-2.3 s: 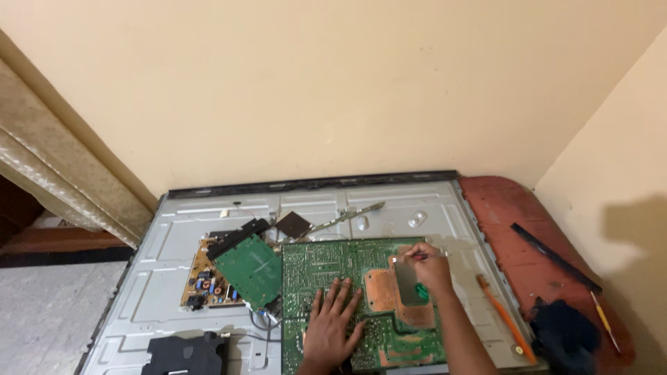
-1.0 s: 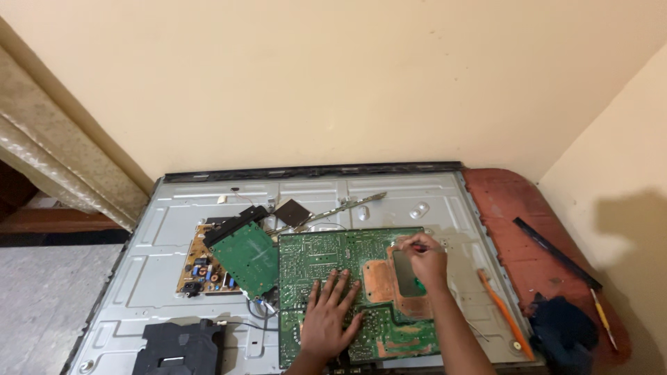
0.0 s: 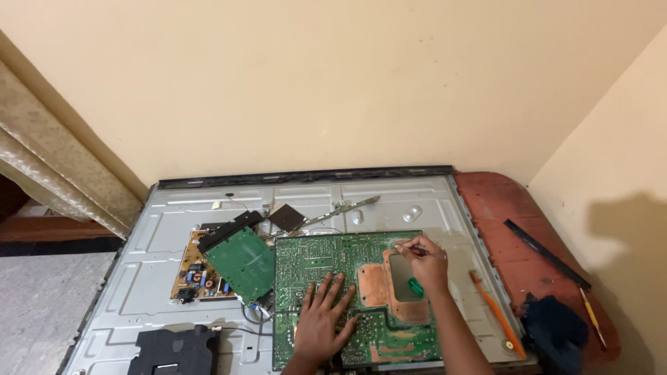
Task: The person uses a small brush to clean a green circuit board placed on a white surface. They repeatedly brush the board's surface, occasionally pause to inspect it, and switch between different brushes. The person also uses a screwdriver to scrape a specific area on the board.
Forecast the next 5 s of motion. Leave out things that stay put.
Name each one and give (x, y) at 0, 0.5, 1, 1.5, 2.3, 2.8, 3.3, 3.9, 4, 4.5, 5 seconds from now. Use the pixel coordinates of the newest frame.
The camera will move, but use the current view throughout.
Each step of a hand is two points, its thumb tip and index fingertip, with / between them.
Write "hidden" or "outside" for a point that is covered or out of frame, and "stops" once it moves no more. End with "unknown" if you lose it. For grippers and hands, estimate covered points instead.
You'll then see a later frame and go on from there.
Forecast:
red-handled metal scraping tool: (418, 251) (419, 249) (413, 248) (403, 244) (406, 263) (408, 262) (404, 261) (407, 251) (405, 249) (391, 242) (396, 241)
right hand: (402, 249)/(408, 248) (403, 246)/(408, 248) (397, 242)/(401, 245) (390, 241)/(396, 241) (395, 251)/(399, 250) (396, 250)/(399, 250) (390, 248)/(396, 251) (396, 244)/(400, 245) (393, 241)/(398, 242) (377, 238)/(382, 239) (380, 240)/(383, 239)

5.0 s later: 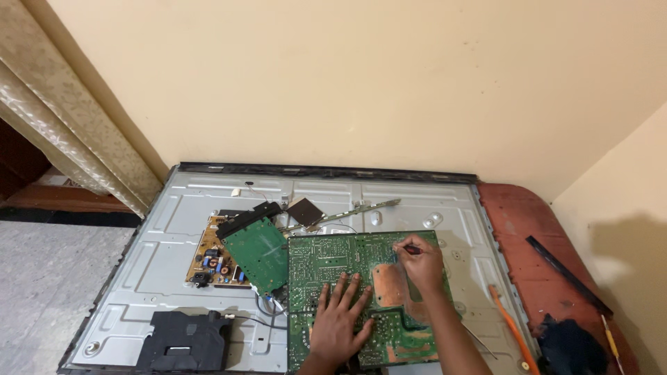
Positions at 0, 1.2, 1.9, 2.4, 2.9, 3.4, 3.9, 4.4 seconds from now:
red-handled metal scraping tool: (412, 249) (412, 252) (411, 248) (457, 252) (433, 258) (429, 267) (424, 258) (417, 251)
right hand: (396, 246)/(399, 245) (396, 246)/(400, 247) (399, 243)/(403, 245) (439, 240)/(444, 238) (418, 254)/(418, 248) (418, 258)/(421, 254) (415, 256)/(416, 253) (409, 247)/(411, 246)

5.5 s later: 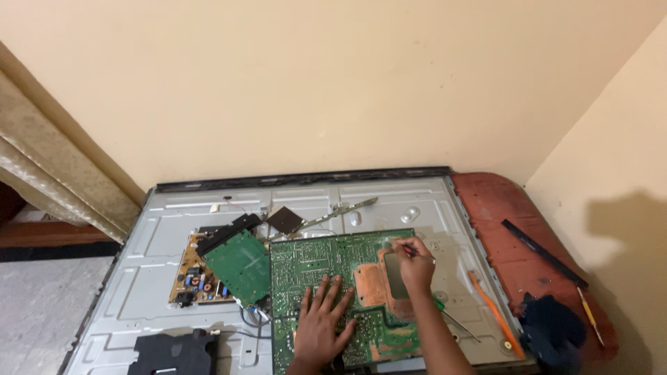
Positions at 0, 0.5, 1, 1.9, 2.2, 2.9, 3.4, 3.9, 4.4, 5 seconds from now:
red-handled metal scraping tool: (410, 250) (383, 288) (380, 289) (376, 288) (379, 277) (380, 278) (369, 286) (368, 287) (363, 280) (366, 276)
right hand: (397, 245)/(400, 244) (370, 280)/(371, 271) (366, 284)/(368, 285) (364, 282)/(366, 282) (365, 271)/(367, 272) (368, 275)/(370, 277) (356, 282)/(359, 282) stops

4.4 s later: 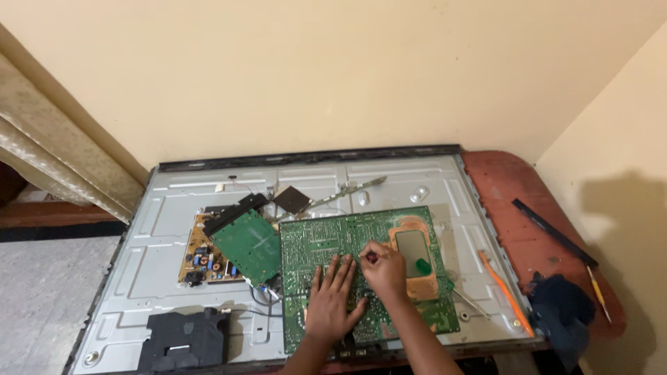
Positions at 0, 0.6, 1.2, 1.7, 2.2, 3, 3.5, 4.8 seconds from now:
red-handled metal scraping tool: (372, 256) (374, 253) (474, 243) (421, 230) (426, 222) stops
right hand: (365, 257)/(367, 256) (366, 254)/(367, 255) (456, 233)/(456, 226) (413, 227)/(412, 224) (407, 218)/(410, 216) (405, 221)/(410, 222) (406, 227)/(410, 226) (412, 224)/(414, 223)

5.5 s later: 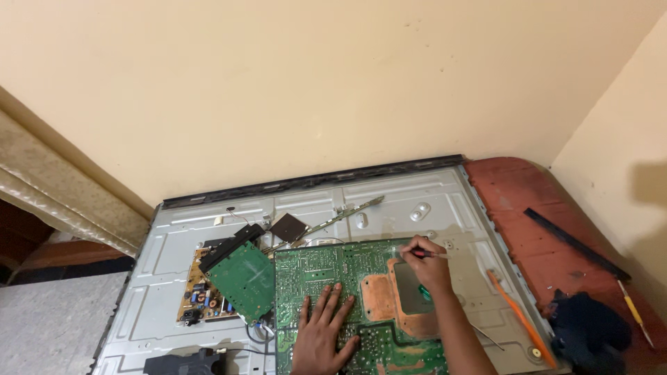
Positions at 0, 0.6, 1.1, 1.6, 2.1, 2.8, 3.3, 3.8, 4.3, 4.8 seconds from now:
red-handled metal scraping tool: (421, 252) (447, 248) outside outside (428, 277) (430, 264) (430, 266) (422, 265) (423, 265) (418, 260)
left hand: (355, 338)/(348, 297) (355, 341)/(348, 297) (347, 339)/(339, 297) (356, 340)/(349, 299) (370, 325)/(357, 285) (374, 326)/(367, 288) (383, 334)/(371, 290) stops
right hand: (405, 252)/(408, 253) (424, 246)/(425, 245) outside outside (406, 260)/(401, 247) (412, 261)/(410, 256) (411, 262)/(411, 262) (405, 259)/(405, 259) stops

